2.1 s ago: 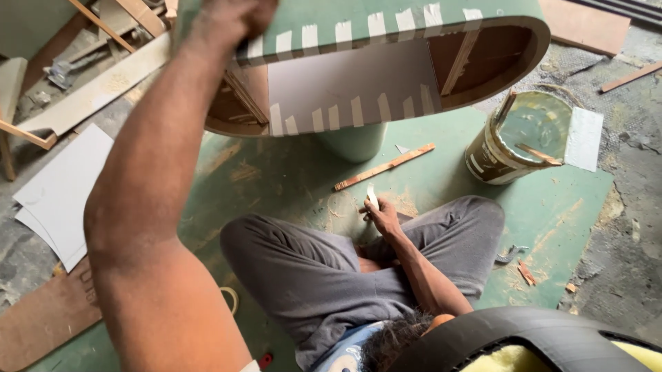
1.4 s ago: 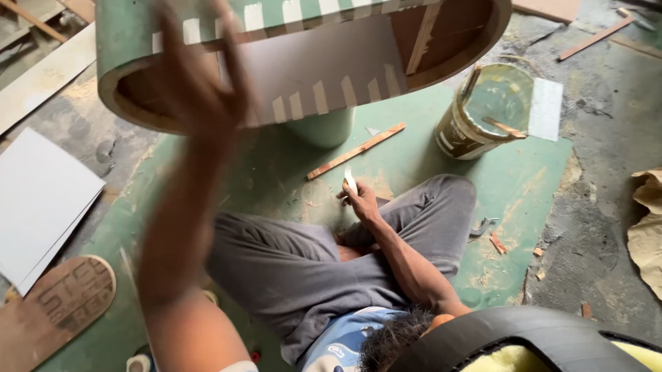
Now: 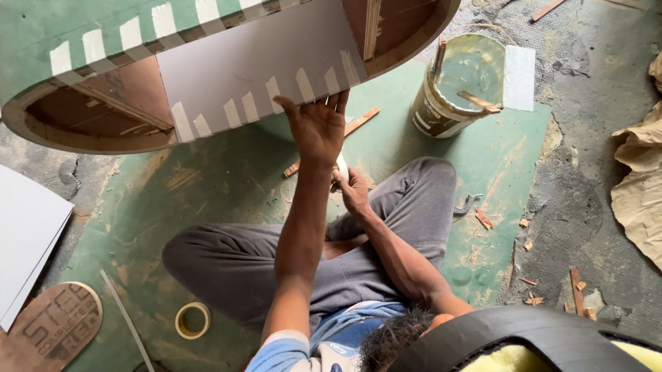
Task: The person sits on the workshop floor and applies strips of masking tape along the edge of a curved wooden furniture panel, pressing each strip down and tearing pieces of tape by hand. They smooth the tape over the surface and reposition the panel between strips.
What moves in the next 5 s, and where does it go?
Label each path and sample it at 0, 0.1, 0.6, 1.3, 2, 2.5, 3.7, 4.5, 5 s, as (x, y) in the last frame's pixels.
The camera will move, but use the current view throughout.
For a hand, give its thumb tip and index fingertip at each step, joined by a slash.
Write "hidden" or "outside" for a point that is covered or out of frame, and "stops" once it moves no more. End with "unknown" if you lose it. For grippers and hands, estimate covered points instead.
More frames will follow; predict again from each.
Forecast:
thin, nearly used-up masking tape roll: (341, 168) (346, 164) (348, 167) hidden hidden hidden (361, 141) (359, 153) (355, 147)
left hand: (280, 103)/(315, 69) (310, 116)/(326, 85) (354, 147)/(351, 130) (316, 33)/outside (331, 100)/(345, 78) (326, 68)/(322, 58) (342, 65)/(332, 63) (344, 66)/(343, 65) (266, 126)/(270, 102)
right hand: (336, 172)/(333, 170) (341, 169)/(337, 166) (336, 178)/(338, 170) (334, 80)/(327, 92) (333, 66)/(332, 64) (336, 70)/(338, 66) (366, 132)/(361, 150) (363, 137)/(357, 150) (360, 133)/(354, 148)

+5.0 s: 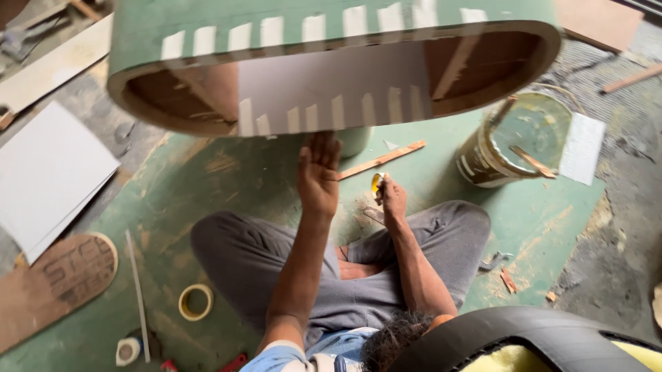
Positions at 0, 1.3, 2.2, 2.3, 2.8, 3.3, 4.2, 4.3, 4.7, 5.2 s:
thin, nearly used-up masking tape roll: (379, 186) (393, 187) (395, 183) (398, 182) (411, 173) hidden hidden hidden hidden hidden
left hand: (304, 151)/(313, 130) (285, 136)/(300, 130) (260, 140)/(273, 123) (262, 135)/(274, 119) (266, 121)/(270, 119) (274, 113)/(278, 111) (278, 120)/(285, 114) stops
right hand: (386, 174)/(378, 187) (401, 176)/(393, 189) (404, 174)/(394, 185) (406, 172)/(396, 182) (406, 182)/(399, 182) (287, 59)/(282, 50) (359, 32)/(363, 23) (378, 40)/(383, 31) (435, 67)/(444, 59) (360, 32)/(378, 29)

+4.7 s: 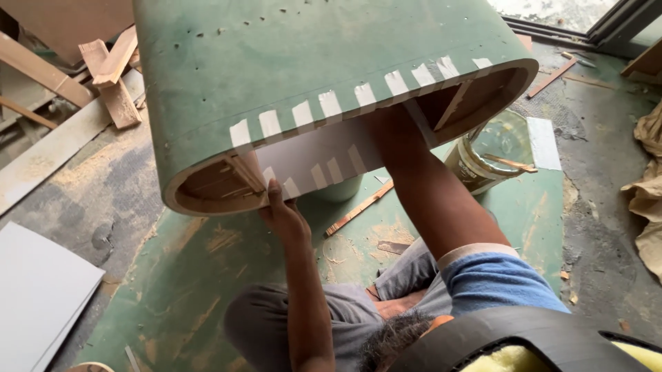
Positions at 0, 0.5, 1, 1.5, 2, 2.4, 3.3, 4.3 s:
thin, nearly used-up masking tape roll: hidden hidden hidden (412, 251) (383, 258) (382, 257) (382, 258) (389, 253)
left hand: (271, 185)/(267, 177) (273, 186)/(270, 179) (268, 195)/(263, 189) (332, 227)/(337, 226) (404, 189)/(402, 190) (402, 196)/(404, 200) (381, 168)/(394, 160) (394, 258)/(384, 240)
right hand: (409, 107)/(412, 99) (339, 92)/(351, 85) (355, 136)/(373, 128) (395, 250)/(394, 257) (369, 268)/(377, 267) (371, 269)/(378, 265) (372, 270)/(374, 265) (381, 266)/(375, 260)

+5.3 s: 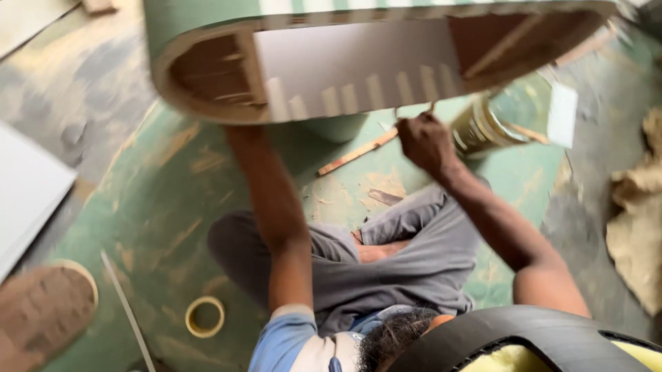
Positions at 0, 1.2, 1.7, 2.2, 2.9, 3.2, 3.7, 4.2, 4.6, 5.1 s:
thin, nearly used-up masking tape roll: (414, 114) (444, 151) (441, 154) (435, 157) (408, 147) (369, 194) (323, 228) (331, 221) (336, 191) (367, 177)
left hand: (210, 48)/(208, 27) (301, 83)/(321, 75) (344, 115)/(360, 103) (415, 172)/(411, 166) (395, 161)/(394, 147) (332, 172)/(325, 163) (245, 210)/(240, 208) (323, 211)/(309, 190) (342, 193)/(333, 182) (341, 172)/(339, 172)
right hand: (401, 126)/(407, 128) (432, 156)/(428, 162) (427, 163)/(423, 169) (429, 170)/(424, 175) (406, 159)/(406, 158) (380, 178)/(377, 179) (340, 206)/(333, 204) (336, 205)/(334, 212) (342, 191)/(337, 185) (362, 197)/(358, 178)

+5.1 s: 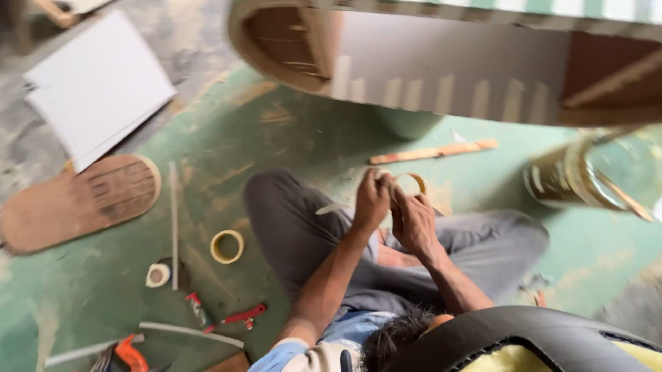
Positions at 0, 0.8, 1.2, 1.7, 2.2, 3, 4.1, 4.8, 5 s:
thin, nearly used-up masking tape roll: (409, 187) (393, 211) (414, 215) (390, 210) (395, 224) (423, 224) hidden hidden (358, 184)
left hand: (385, 175)/(384, 175) (389, 194)/(402, 193) (401, 212)/(409, 205) (384, 191)/(391, 202) (399, 191)/(387, 211) (433, 221)/(428, 224) (418, 202)/(432, 192) (322, 181)/(322, 165) (220, 200)/(215, 191)
right hand: (396, 204)/(397, 185) (400, 222)/(391, 222) (414, 211)/(413, 210) (397, 217)/(392, 211) (394, 251)/(395, 228) (442, 214)/(427, 220) (433, 205)/(438, 184) (429, 189)/(437, 178) (425, 171)/(429, 163)

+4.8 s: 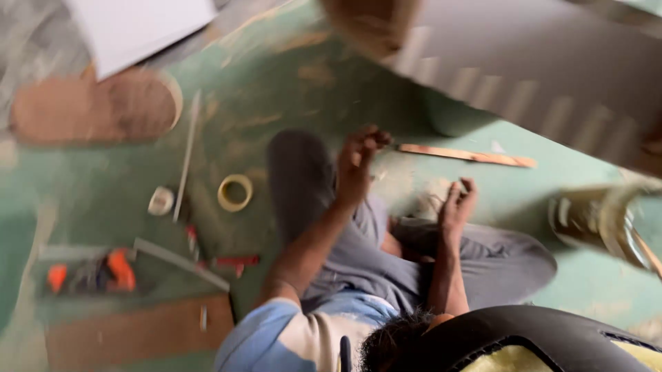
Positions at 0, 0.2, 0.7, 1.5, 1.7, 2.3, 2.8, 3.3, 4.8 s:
thicker masking tape roll: (235, 192) (235, 192) (260, 157) (433, 204) (435, 203) (436, 201) (432, 193) (432, 179) (422, 179)
left hand: (366, 144)/(368, 129) (253, 137)/(250, 126) (258, 169)/(263, 167) (415, 184)/(434, 169) (421, 185)/(435, 173) (430, 196)/(437, 177) (425, 184)/(431, 172) (425, 176)/(428, 155) (418, 177)/(423, 159)
right hand: (453, 184)/(464, 176) (457, 166)/(462, 159) (419, 176)/(417, 169) (434, 221)/(425, 210) (440, 231)/(429, 223) (438, 228)/(431, 215) (438, 215)/(429, 201) (437, 197)/(432, 180) (429, 191)/(420, 176)

